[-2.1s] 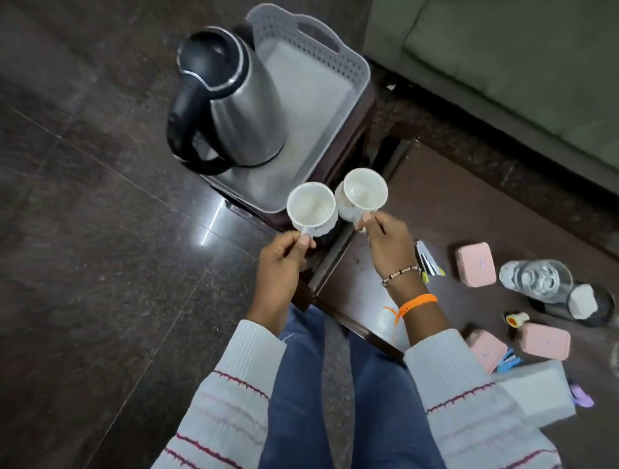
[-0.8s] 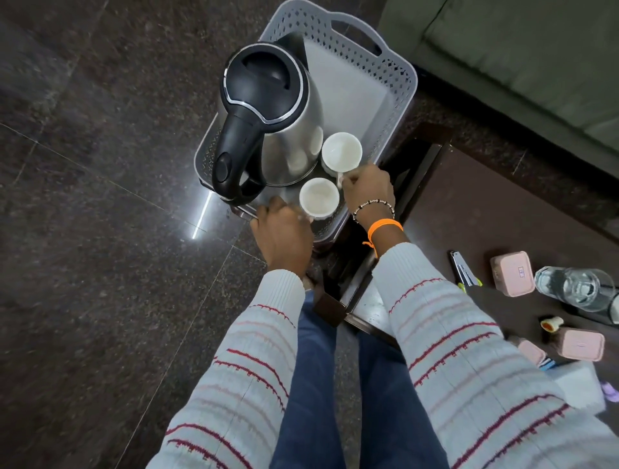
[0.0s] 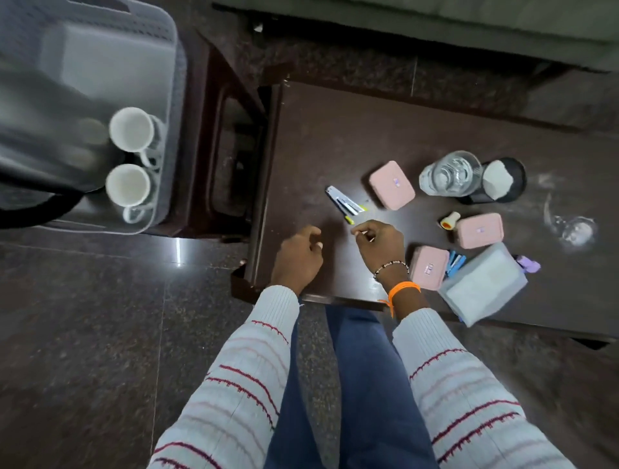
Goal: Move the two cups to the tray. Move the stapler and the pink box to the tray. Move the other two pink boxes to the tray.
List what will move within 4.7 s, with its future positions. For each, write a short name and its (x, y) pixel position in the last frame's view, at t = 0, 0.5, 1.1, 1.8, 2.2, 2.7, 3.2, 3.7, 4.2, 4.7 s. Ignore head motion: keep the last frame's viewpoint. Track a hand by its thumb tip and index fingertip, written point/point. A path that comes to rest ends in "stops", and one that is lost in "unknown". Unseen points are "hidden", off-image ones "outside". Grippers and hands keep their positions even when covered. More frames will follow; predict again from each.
gray and yellow stapler: (344, 203) (344, 203) (333, 211) (115, 98) (108, 51) (108, 75) stops
pink box: (391, 186) (391, 186) (380, 198) (168, 103) (163, 62) (137, 55) (152, 73) stops
left hand: (317, 245)/(320, 233) (362, 223)/(361, 195) (343, 231)/(342, 220) (119, 139)/(120, 115) (104, 76)/(116, 63) (98, 81)/(124, 61) (115, 90)/(128, 67) (296, 199)/(310, 194) (417, 265)/(419, 266) (414, 266)/(412, 259)
right hand: (360, 237)/(350, 234) (406, 206)/(420, 183) (384, 213)/(395, 215) (190, 127)/(191, 125) (174, 78)/(172, 78) (149, 76)/(151, 79) (181, 110)/(176, 104) (335, 210)/(326, 205) (466, 267)/(468, 260) (473, 242)/(471, 245)

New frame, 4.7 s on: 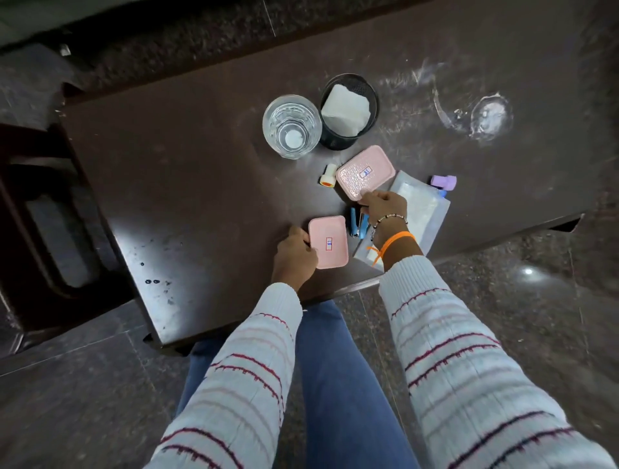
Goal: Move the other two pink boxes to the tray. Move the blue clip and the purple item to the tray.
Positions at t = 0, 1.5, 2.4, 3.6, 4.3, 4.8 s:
pink box: (328, 242) outside outside stops
pink box: (365, 172) outside outside outside stops
left hand: (311, 249)/(306, 242) outside outside (95, 305)/(96, 299) (338, 257)/(350, 247) (356, 237)/(370, 217)
right hand: (362, 191)/(361, 195) outside outside (102, 265)/(95, 260) (405, 233)/(395, 226) (424, 211)/(452, 195)

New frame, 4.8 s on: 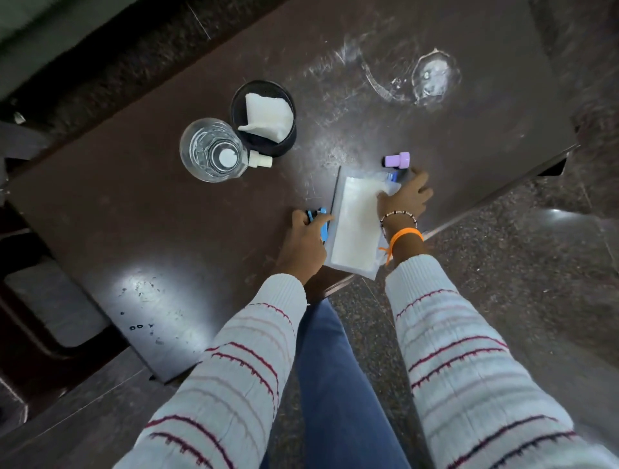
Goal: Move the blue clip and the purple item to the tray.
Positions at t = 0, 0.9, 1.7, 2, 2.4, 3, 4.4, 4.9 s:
blue clip: (319, 222) (247, 240) outside outside outside outside hidden hidden
small purple bottle: (397, 161) (345, 187) outside outside outside outside hidden hidden
small white bottle: (259, 160) (259, 160) (259, 160) (259, 160) (259, 160) (259, 160) (259, 160) (254, 184)
left hand: (317, 240)/(328, 215) (255, 250)/(233, 241) outside outside outside outside (177, 261)/(191, 247) (186, 247)/(199, 235)
right hand: (384, 196)/(410, 172) (338, 192)/(333, 176) outside outside outside outside (246, 203)/(252, 177) (249, 185)/(257, 172)

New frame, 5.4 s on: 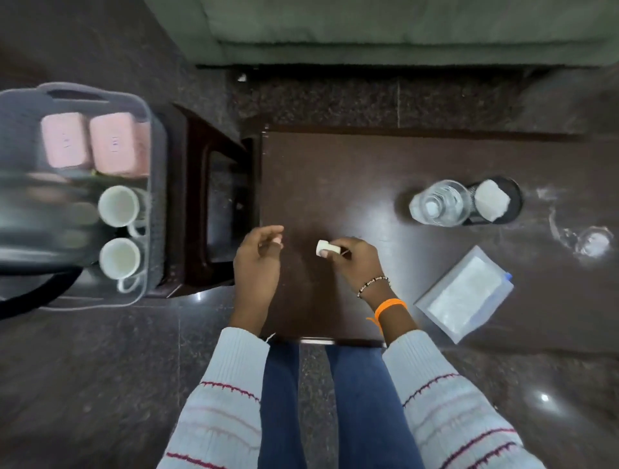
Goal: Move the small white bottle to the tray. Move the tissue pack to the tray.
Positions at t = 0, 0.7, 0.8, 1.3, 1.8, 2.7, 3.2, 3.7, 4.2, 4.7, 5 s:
small white bottle: (327, 250) (136, 184) (140, 187) (135, 186) stops
white tissue pack: (465, 294) (465, 294) (465, 294) (465, 294) (465, 294) (459, 282) (386, 311) (231, 252) (63, 133) (34, 140) (32, 141)
left hand: (277, 239)/(287, 227) (96, 214)/(98, 199) (97, 212)/(102, 197) (106, 215)/(111, 201) (269, 277)/(281, 270) (426, 297)/(422, 300) (387, 292)/(380, 281) (209, 254)/(207, 235) (92, 231)/(85, 219) (97, 214)/(90, 205) (99, 215)/(98, 202)
right hand: (321, 252)/(326, 249) (129, 185)/(125, 177) (131, 187)/(126, 179) (143, 204)/(137, 195) (321, 268)/(312, 262) (450, 298)/(469, 304) (400, 322)/(395, 310) (287, 257)/(284, 239) (116, 129)/(114, 105) (70, 127)/(83, 123) (112, 149)/(108, 141)

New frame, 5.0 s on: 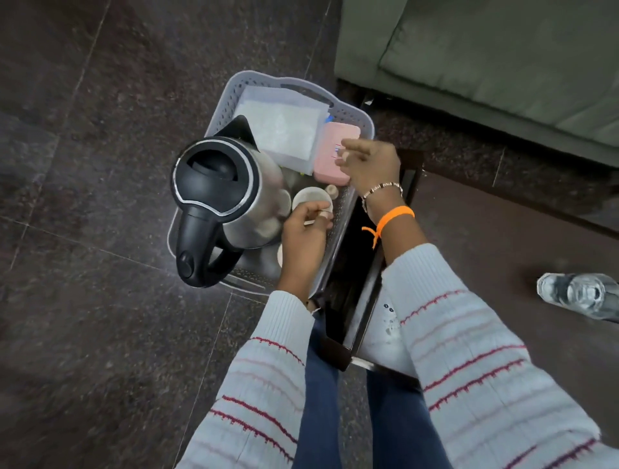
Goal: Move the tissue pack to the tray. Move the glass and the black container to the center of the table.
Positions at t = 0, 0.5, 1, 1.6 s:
left hand: (324, 216)/(330, 204) (443, 288)/(456, 282) (614, 354)/(617, 342) (616, 337)/(591, 302)
right hand: (351, 159)/(343, 148) (495, 297)/(485, 288) outside outside

